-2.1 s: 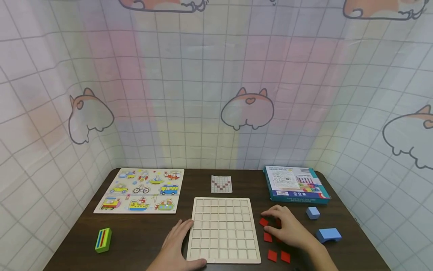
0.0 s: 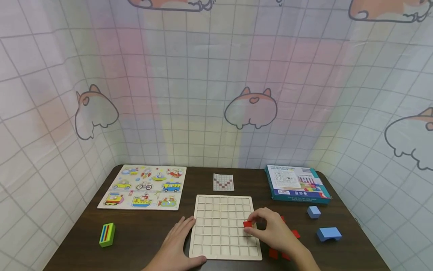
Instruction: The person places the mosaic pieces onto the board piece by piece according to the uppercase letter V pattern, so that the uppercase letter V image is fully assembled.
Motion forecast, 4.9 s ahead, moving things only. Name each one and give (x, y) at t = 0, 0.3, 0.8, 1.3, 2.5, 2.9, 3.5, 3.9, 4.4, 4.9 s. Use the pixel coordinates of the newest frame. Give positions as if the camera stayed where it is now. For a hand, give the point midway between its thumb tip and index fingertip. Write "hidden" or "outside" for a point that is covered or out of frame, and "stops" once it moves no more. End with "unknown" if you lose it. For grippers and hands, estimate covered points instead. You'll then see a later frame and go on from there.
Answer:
red square mosaic tile: (248, 224) (243, 227) (232, 233) (226, 238) stops
right hand: (244, 221) (239, 224) (229, 231) (224, 236) (228, 233) (235, 228) (251, 219) (260, 219) (266, 220) (266, 226)

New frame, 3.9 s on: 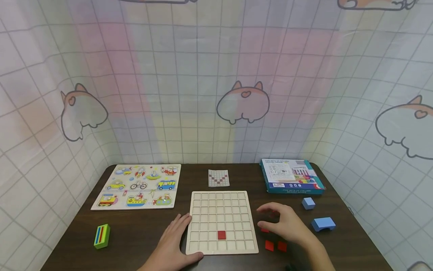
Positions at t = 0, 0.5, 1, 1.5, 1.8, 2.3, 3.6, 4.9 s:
red square mosaic tile: (265, 230) (265, 230) (265, 230) (265, 230) (265, 226) (265, 224) (254, 222) (233, 224)
right hand: (256, 213) (261, 213) (262, 219) (260, 221) (260, 223) (259, 220) (249, 218) (229, 222)

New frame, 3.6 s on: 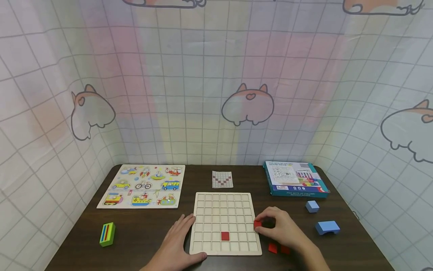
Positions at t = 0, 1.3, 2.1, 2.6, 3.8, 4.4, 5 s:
red square mosaic tile: (258, 224) (236, 225) (225, 227) (218, 226) stops
right hand: (252, 220) (233, 224) (222, 225) (216, 225) (214, 223) (220, 224) (230, 226)

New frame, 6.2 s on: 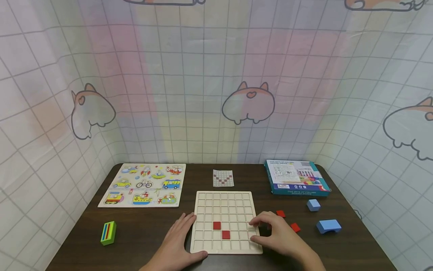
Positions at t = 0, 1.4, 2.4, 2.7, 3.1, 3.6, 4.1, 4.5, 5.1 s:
red square mosaic tile: hidden (273, 246) (272, 240) (271, 238) (268, 236) (263, 233) (255, 229) (250, 227) (238, 224)
right hand: (248, 226) (268, 239) (267, 235) (266, 233) (263, 232) (259, 229) (251, 225) (245, 223) (235, 221)

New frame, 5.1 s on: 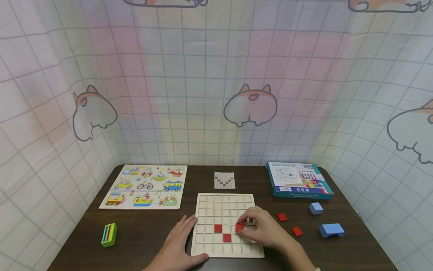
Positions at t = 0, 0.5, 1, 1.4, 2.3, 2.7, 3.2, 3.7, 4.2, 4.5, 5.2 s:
red square mosaic tile: (239, 227) (231, 225) (225, 225) (221, 223) (211, 221) stops
right hand: (237, 224) (228, 222) (222, 221) (219, 221) (210, 218) (209, 216) (208, 216) (209, 214) (213, 217) (218, 217) (228, 216)

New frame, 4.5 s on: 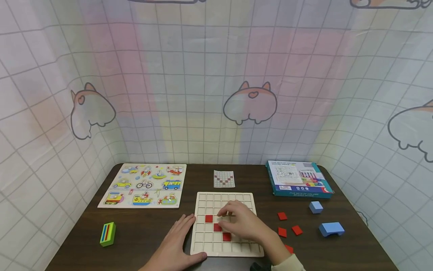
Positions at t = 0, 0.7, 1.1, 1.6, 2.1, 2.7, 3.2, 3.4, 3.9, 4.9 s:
right hand: (218, 216) (228, 215) (235, 215) (244, 214) (254, 210) (264, 208) (270, 211) stops

